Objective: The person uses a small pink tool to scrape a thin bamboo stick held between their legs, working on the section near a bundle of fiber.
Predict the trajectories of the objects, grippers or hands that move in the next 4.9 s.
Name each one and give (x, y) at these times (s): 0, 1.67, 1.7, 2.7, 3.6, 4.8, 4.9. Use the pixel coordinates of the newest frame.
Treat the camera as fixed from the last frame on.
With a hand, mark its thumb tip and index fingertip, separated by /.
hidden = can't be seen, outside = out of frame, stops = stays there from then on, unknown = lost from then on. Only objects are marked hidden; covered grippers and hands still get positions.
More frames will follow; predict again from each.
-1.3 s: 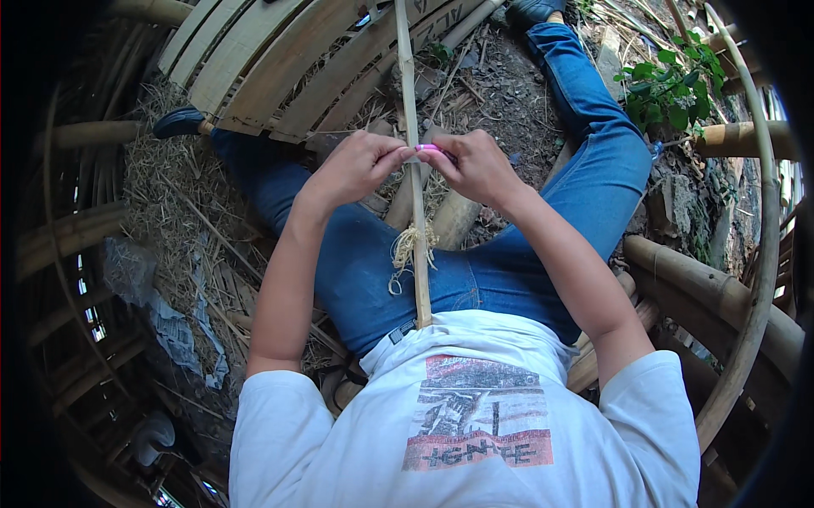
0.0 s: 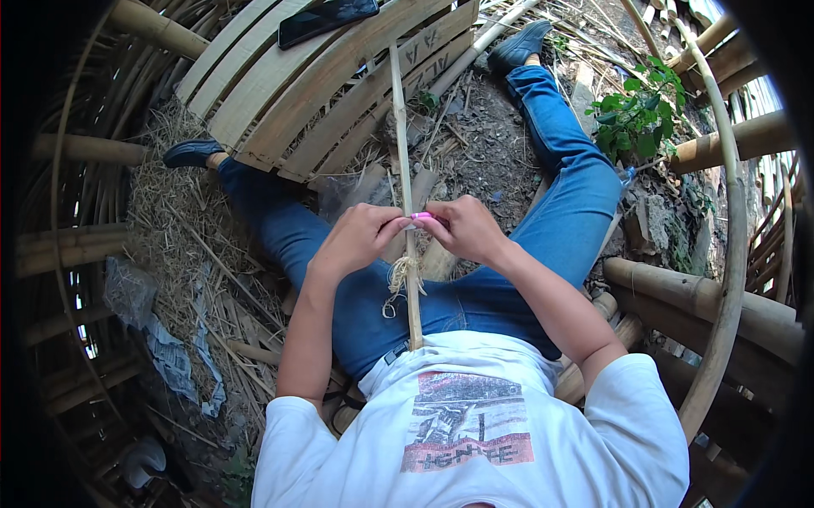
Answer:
small pink-handled knife: (421, 217) (417, 157) (418, 157) (415, 237) (412, 135) (411, 160) (411, 159)
left hand: (405, 217)/(396, 221) (405, 156)/(404, 155) (405, 154)/(403, 153) (401, 235)/(392, 239) (395, 138)/(388, 143) (397, 159)/(392, 159) (397, 159)/(393, 160)
right hand: (417, 219)/(430, 222) (413, 157)/(420, 157) (414, 157)/(420, 157) (413, 235)/(428, 235) (407, 136)/(417, 139) (407, 158)/(417, 161) (408, 159)/(418, 163)

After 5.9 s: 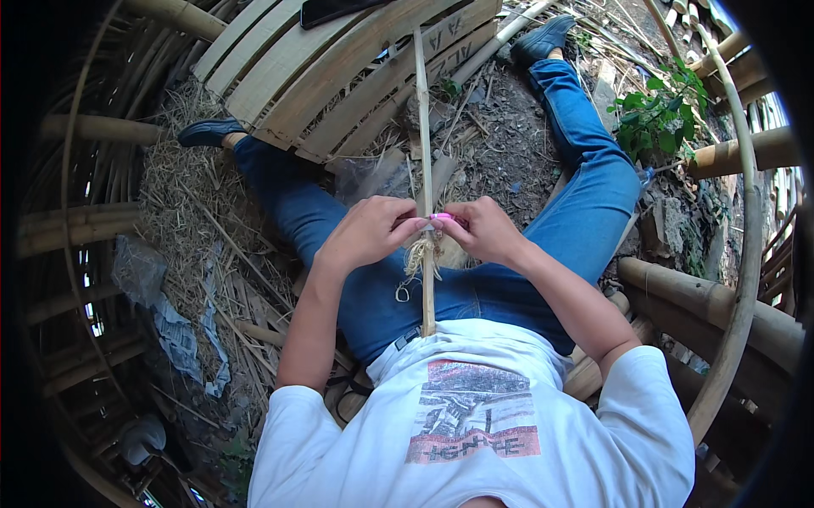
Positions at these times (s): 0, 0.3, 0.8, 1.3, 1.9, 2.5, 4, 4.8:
small pink-handled knife: (439, 218) (438, 148) (435, 105) (432, 108) (428, 135) (429, 143) (429, 135) (424, 108)
left hand: (423, 217)/(411, 218) (424, 147)/(412, 156) (419, 101)/(408, 119) (419, 109)/(407, 127) (415, 133)/(405, 146) (416, 145)/(406, 157) (415, 137)/(401, 140) (413, 106)/(402, 123)
right hand: (436, 220)/(448, 226) (437, 146)/(447, 155) (425, 106)/(433, 109) (423, 111)/(431, 107) (422, 136)/(430, 135) (425, 146)/(432, 145) (423, 135)/(429, 135) (422, 108)/(426, 106)

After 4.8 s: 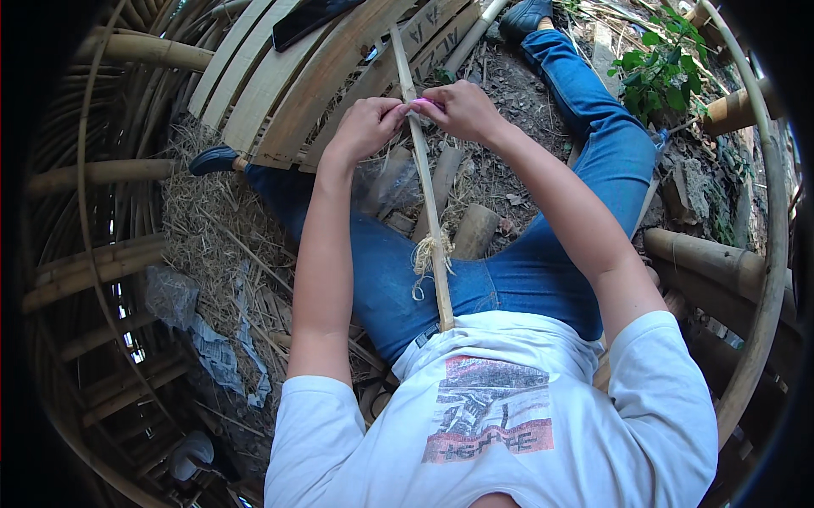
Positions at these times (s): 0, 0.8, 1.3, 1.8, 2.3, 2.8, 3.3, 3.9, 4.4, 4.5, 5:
small pink-handled knife: (418, 103) (427, 137) (439, 203) (433, 182) (418, 81) (419, 88) (417, 91) (418, 100) (423, 123) (424, 122) (433, 163)
left hand: (407, 103)/(399, 121) (416, 139)/(407, 155) (429, 205)/(420, 217) (420, 189)/(421, 192) (404, 85)/(403, 93) (400, 93)/(399, 96) (401, 96)/(402, 99) (403, 105)/(401, 106) (406, 125)/(402, 128) (407, 124)/(401, 130) (418, 168)/(420, 168)
right hand: (415, 104)/(420, 100) (423, 138)/(431, 136) (436, 206)/(445, 205) (429, 183)/(444, 182) (409, 83)/(416, 72) (407, 91)/(420, 84) (411, 91)/(419, 84) (412, 102)/(418, 95) (415, 123)/(428, 124) (416, 124)/(428, 124) (427, 165)/(437, 167)

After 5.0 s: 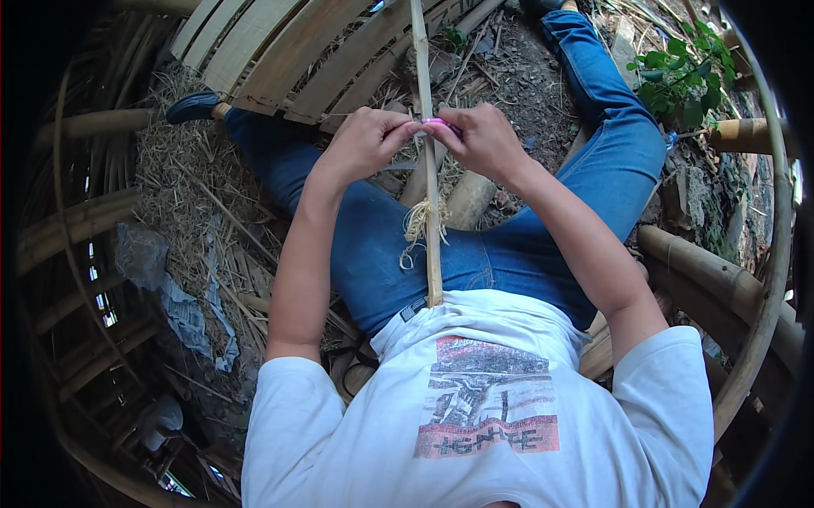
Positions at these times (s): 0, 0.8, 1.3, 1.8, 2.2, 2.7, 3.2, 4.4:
small pink-handled knife: (434, 123) (439, 188) (449, 67) (439, 44) (436, 48) (437, 58) (443, 93) (445, 154)
left hand: (417, 126)/(417, 126) (422, 187)/(420, 189) (422, 63)/(409, 72) (424, 43)/(415, 58) (421, 51)/(409, 70) (421, 57)/(406, 75) (425, 92)/(414, 103) (426, 155)/(412, 169)
right hand: (427, 124)/(437, 127) (436, 189)/(453, 193) (446, 65)/(457, 72) (435, 43)/(443, 48) (434, 46)/(441, 46) (435, 56)/(444, 58) (438, 93)/(454, 98) (442, 156)/(460, 158)

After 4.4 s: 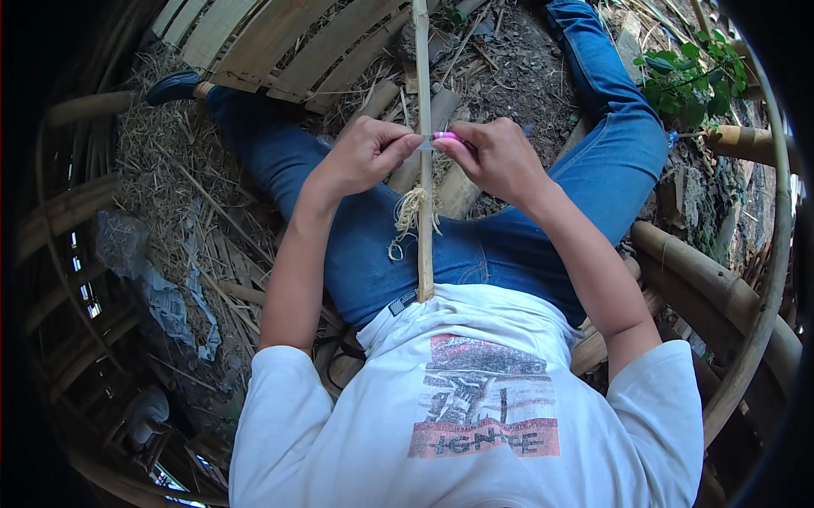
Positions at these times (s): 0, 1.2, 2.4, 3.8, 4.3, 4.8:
small pink-handled knife: (440, 137) (445, 165) (428, 13) (428, 29) (430, 52) (432, 71)
left hand: (420, 137)/(404, 151) (421, 165)/(412, 164) (416, 13)/(419, 26) (413, 29)/(412, 39) (413, 54)/(404, 59) (414, 75)/(406, 79)
right hand: (438, 139)/(456, 142) (444, 162)/(462, 173) (430, 11)/(436, 16) (428, 24)/(433, 30) (430, 53)/(429, 48) (425, 75)/(439, 76)

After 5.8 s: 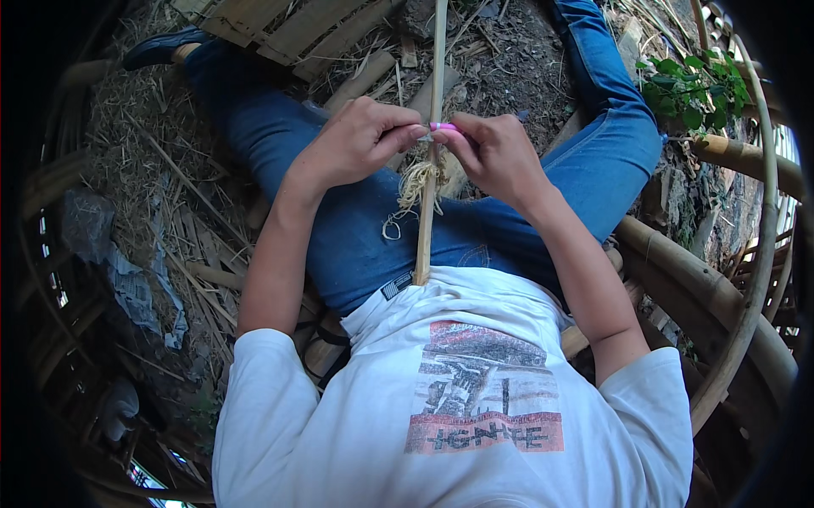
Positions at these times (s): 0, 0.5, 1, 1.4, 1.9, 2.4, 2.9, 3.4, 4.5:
small pink-handled knife: (440, 128) (449, 71) outside (442, 41) (439, 105) (445, 67) (439, 10) (434, 108) (437, 21)
left hand: (419, 133)/(408, 139) (429, 72)/(422, 71) outside/(422, 9) (426, 39)/(417, 43) (421, 106)/(411, 111) (426, 69)/(418, 71) (422, 9)/(417, 12) (418, 114)/(410, 114) (420, 22)/(414, 26)
right hand: (436, 135)/(450, 142) (444, 73)/(456, 79) outside (436, 41)/(447, 43) (436, 110)/(450, 115) (439, 70)/(455, 68) (437, 9)/(447, 7) (433, 113)/(448, 114) (434, 22)/(443, 21)

